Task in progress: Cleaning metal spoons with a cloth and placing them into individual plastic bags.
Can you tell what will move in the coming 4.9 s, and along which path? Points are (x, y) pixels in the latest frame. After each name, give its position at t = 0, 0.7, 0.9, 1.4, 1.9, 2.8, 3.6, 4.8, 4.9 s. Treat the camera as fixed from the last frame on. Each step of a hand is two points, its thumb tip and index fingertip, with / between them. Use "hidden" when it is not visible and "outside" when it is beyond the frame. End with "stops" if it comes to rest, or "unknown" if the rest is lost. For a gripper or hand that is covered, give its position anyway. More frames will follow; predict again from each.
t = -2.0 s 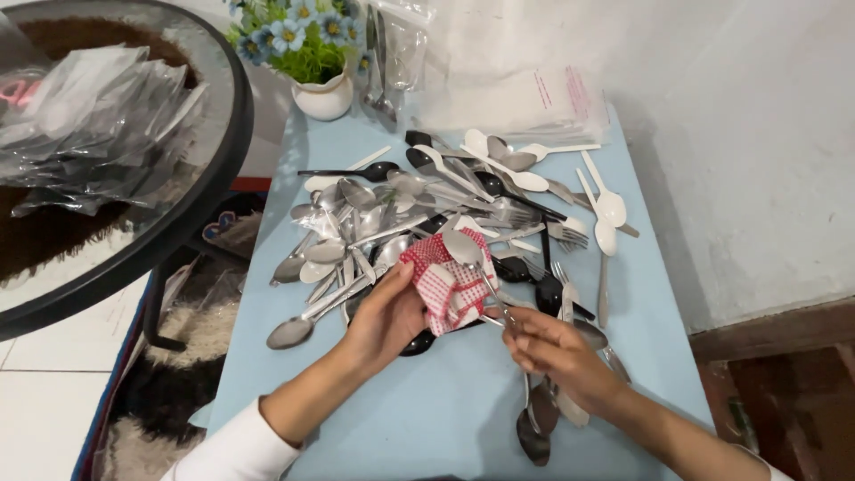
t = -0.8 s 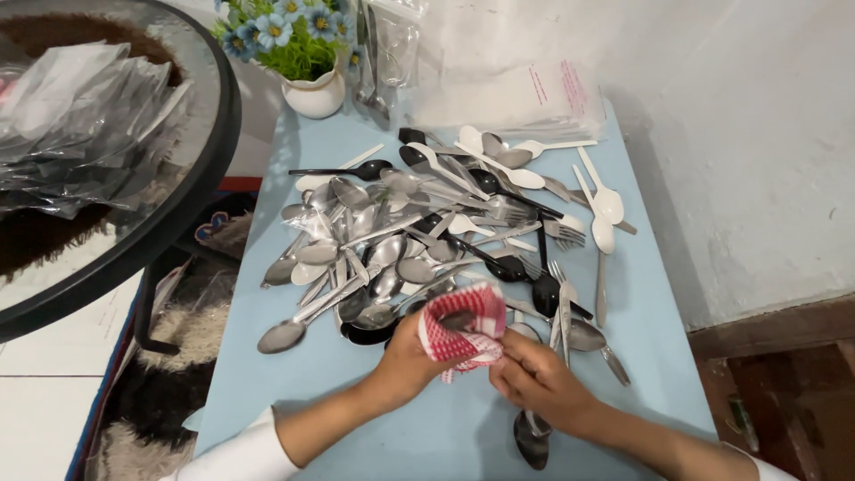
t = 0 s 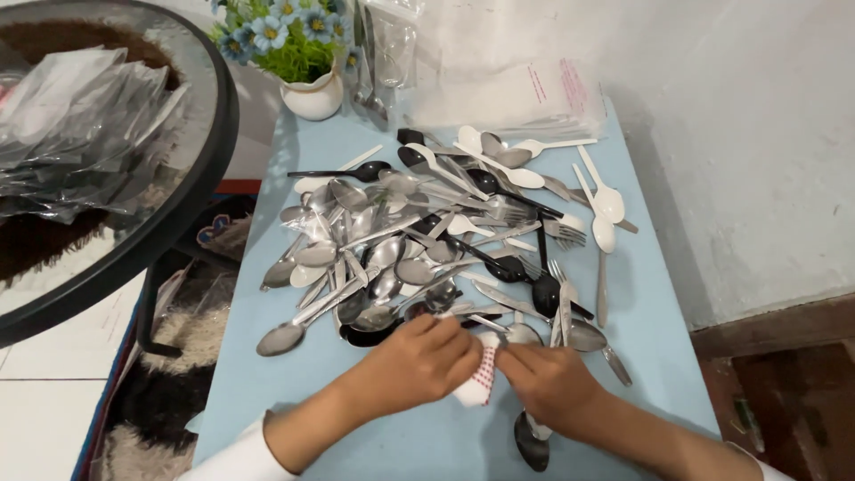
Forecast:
red and white checkered cloth: (478, 371) (449, 330) (455, 339) (451, 337) (473, 375) (442, 320) (417, 287) (471, 350) (479, 359)
slim metal spoon: (497, 347) (495, 348) (497, 355) (490, 342) (488, 341) (483, 340) (465, 315) (457, 319) (462, 328)
left hand: (471, 341)/(469, 346) (471, 339)/(460, 317) (476, 357)/(468, 314) (460, 328)/(452, 317) (461, 345)/(456, 355) (459, 329)/(425, 316) (423, 292)/(425, 288) (480, 357)/(479, 330) (487, 372)/(488, 335)
right hand: (522, 360)/(511, 370) (516, 356)/(507, 362) (503, 363)/(511, 380) (520, 360)/(506, 350) (526, 378)/(513, 389) (520, 357)/(504, 360) (518, 360)/(507, 379) (498, 385)/(496, 401) (497, 389)/(493, 398)

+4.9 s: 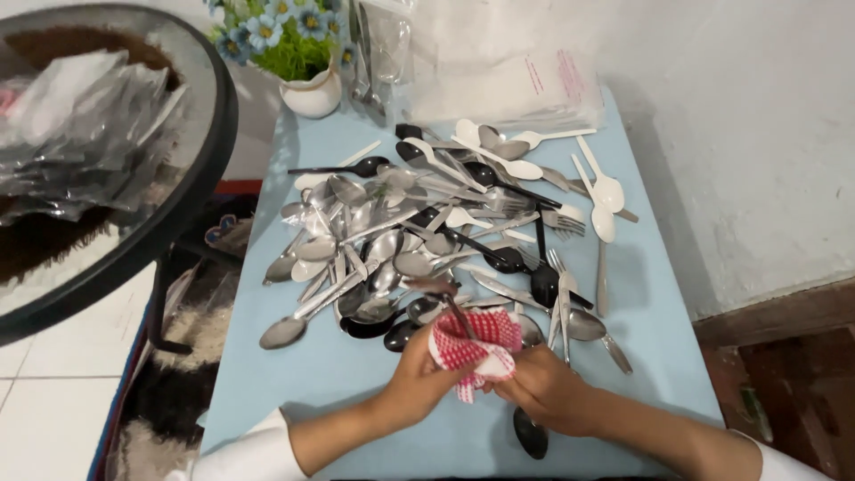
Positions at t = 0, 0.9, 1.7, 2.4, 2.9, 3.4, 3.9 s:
red and white checkered cloth: (474, 347) (491, 386) (448, 323) (448, 335) (412, 316) (452, 328) (451, 341)
slim metal spoon: (458, 318) (520, 340) (483, 337) (475, 336) (469, 361) (493, 335) (493, 342)
left hand: (482, 361)/(483, 325) (482, 397)/(500, 357) (473, 359)/(468, 323) (479, 353)/(458, 320) (416, 289)/(440, 294) (466, 344)/(473, 295) (471, 346)/(470, 316)
right hand: (494, 378)/(491, 387) (505, 361)/(470, 351) (498, 350)/(494, 339) (499, 359)/(500, 365) (494, 365)/(488, 364) (502, 346)/(488, 344) (496, 350)/(483, 360)

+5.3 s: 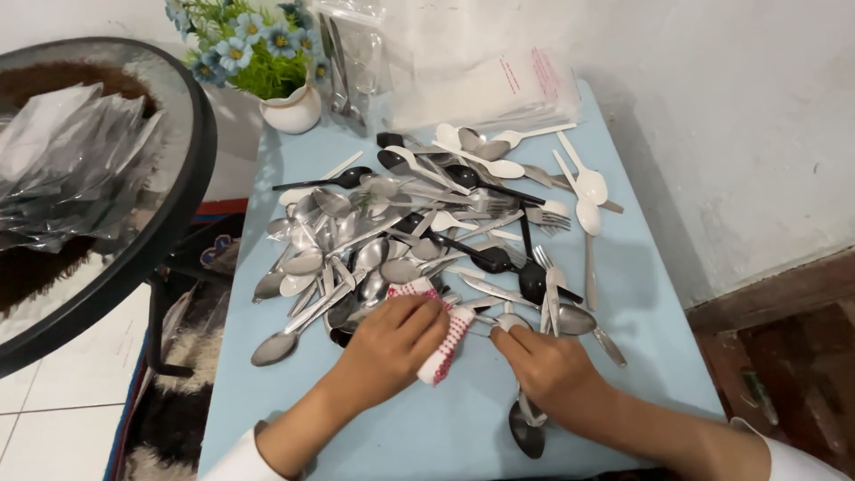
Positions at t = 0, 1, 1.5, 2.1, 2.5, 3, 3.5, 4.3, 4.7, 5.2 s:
red and white checkered cloth: (441, 334) (428, 337) (441, 354) (448, 363) (463, 369) (477, 382) (454, 362) stops
slim metal spoon: (481, 334) (479, 355) (449, 351) (428, 328) (442, 330) (491, 301) (541, 249) (577, 157) (694, 62) (640, 80)
clear plastic bag holding a spoon: (353, 220) (353, 220) (353, 220) (353, 220) (353, 220) (353, 220) (362, 220) (419, 165) (449, 156) (462, 179)
left hand: (438, 320)/(443, 316) (449, 344)/(443, 318) (459, 357)/(453, 328) (466, 363)/(475, 353) (484, 383)/(482, 351) (493, 394)/(491, 371) (445, 270)/(440, 234) (401, 152)/(391, 160) (426, 129)/(425, 133) (469, 165)/(459, 167)
right hand: (515, 337)/(495, 335) (476, 366)/(479, 378) (473, 382)/(473, 383) (485, 414)/(479, 336) (491, 372)/(454, 322) (487, 339)/(475, 336) (566, 271)/(556, 247) (642, 131)/(628, 138) outside/(833, 30) (771, 42)/(682, 45)

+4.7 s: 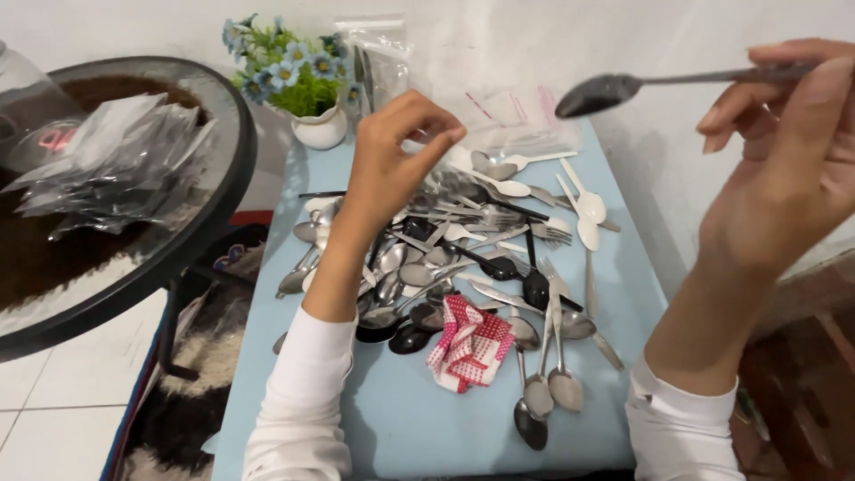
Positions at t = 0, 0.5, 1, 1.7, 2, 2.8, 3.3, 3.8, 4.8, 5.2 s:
slim metal spoon: (675, 80) (635, 93) (535, 136) (479, 209) (476, 198) (517, 168) (514, 177) (511, 172) (483, 183) (483, 177)
clear plastic bag holding a spoon: (468, 167) (480, 187) (486, 187) (474, 178) (467, 160) (488, 135) (490, 144) (487, 148) (471, 174) (478, 167)
left hand: (463, 131)/(461, 135) (498, 159)/(488, 162) (505, 163)/(508, 167) (470, 128)/(463, 130) (450, 112)/(445, 114) (469, 126)/(445, 93) (451, 123)/(438, 113) (460, 127)/(463, 112) (470, 140)/(467, 139) (474, 152)/(473, 136)
right hand: (835, 75)/(771, 60) (726, 64)/(666, 69) (550, 111)/(524, 96) (520, 122)/(530, 71) (481, 166)/(552, 34) (526, 101)/(529, 105) (530, 100)/(547, 100) (518, 127)/(516, 95) (507, 148)/(510, 140) (523, 124)/(523, 119)

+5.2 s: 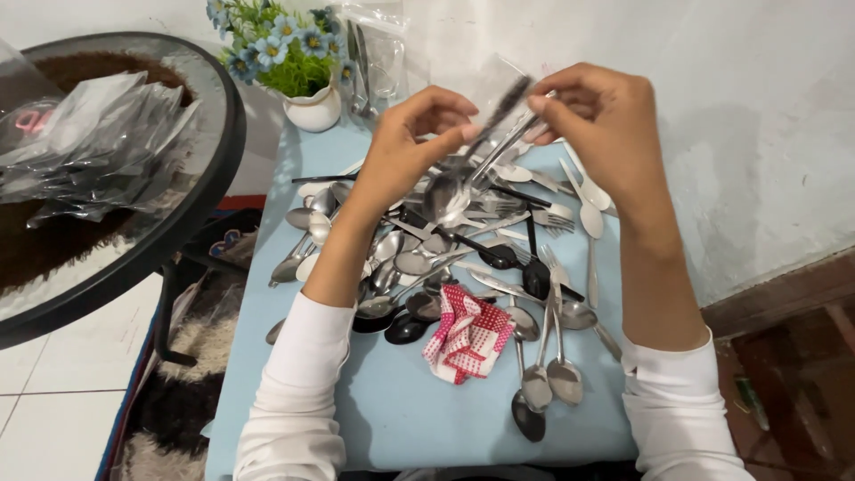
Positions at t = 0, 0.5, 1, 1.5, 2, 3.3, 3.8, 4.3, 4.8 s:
red and white checkered cloth: (468, 334) (468, 334) (468, 334) (468, 334) (468, 334) (431, 257) stops
slim metal spoon: (484, 160) (398, 157) outside outside outside hidden hidden hidden hidden
clear plastic bag holding a spoon: (478, 150) (414, 148) outside (30, 249) stops
large metal spoon: hidden hidden hidden hidden hidden hidden hidden (523, 212) (544, 212)
left hand: (475, 133)/(474, 115) (401, 112)/(408, 88) outside/(606, 416) (518, 413)/(538, 346) (575, 308)/(584, 266) (410, 232)/(423, 240) (414, 240)/(428, 243) (412, 244)/(430, 246) (417, 244)/(434, 248)
right hand: (528, 102)/(528, 96) (440, 102)/(447, 73) (14, 157)/(14, 124) (206, 246)/(193, 230) (490, 295)/(471, 276) (522, 245)/(528, 241) (536, 255)/(513, 243) (550, 209)/(550, 212) (556, 229)/(534, 230)

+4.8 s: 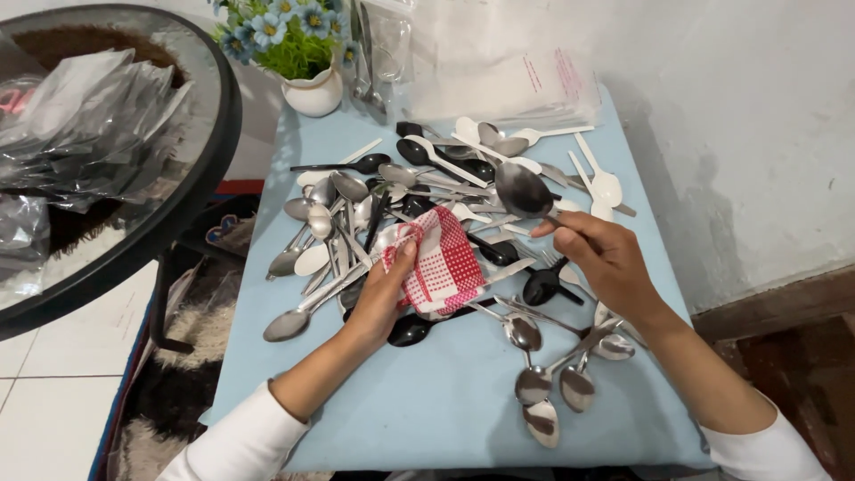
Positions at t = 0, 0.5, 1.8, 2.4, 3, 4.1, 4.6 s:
red and white checkered cloth: (434, 262) (435, 265) (475, 63) (456, 92) (445, 89) (438, 249) (438, 251)
large metal spoon: (550, 214) (557, 193) (515, 101) (486, 135) (459, 147) (478, 278) (482, 263)
left hand: (416, 243)/(434, 246) (420, 247)/(437, 249) (400, 72)/(459, 3) (484, 113)/(468, 78) (443, 100)/(447, 70) (470, 257)/(460, 242) (448, 256)/(439, 244)
right hand: (563, 232)/(540, 232) (564, 207)/(542, 209) (530, 121)/(527, 138) (483, 149)/(466, 163) (462, 165)/(455, 183) (491, 286)/(479, 310) (508, 277)/(488, 279)

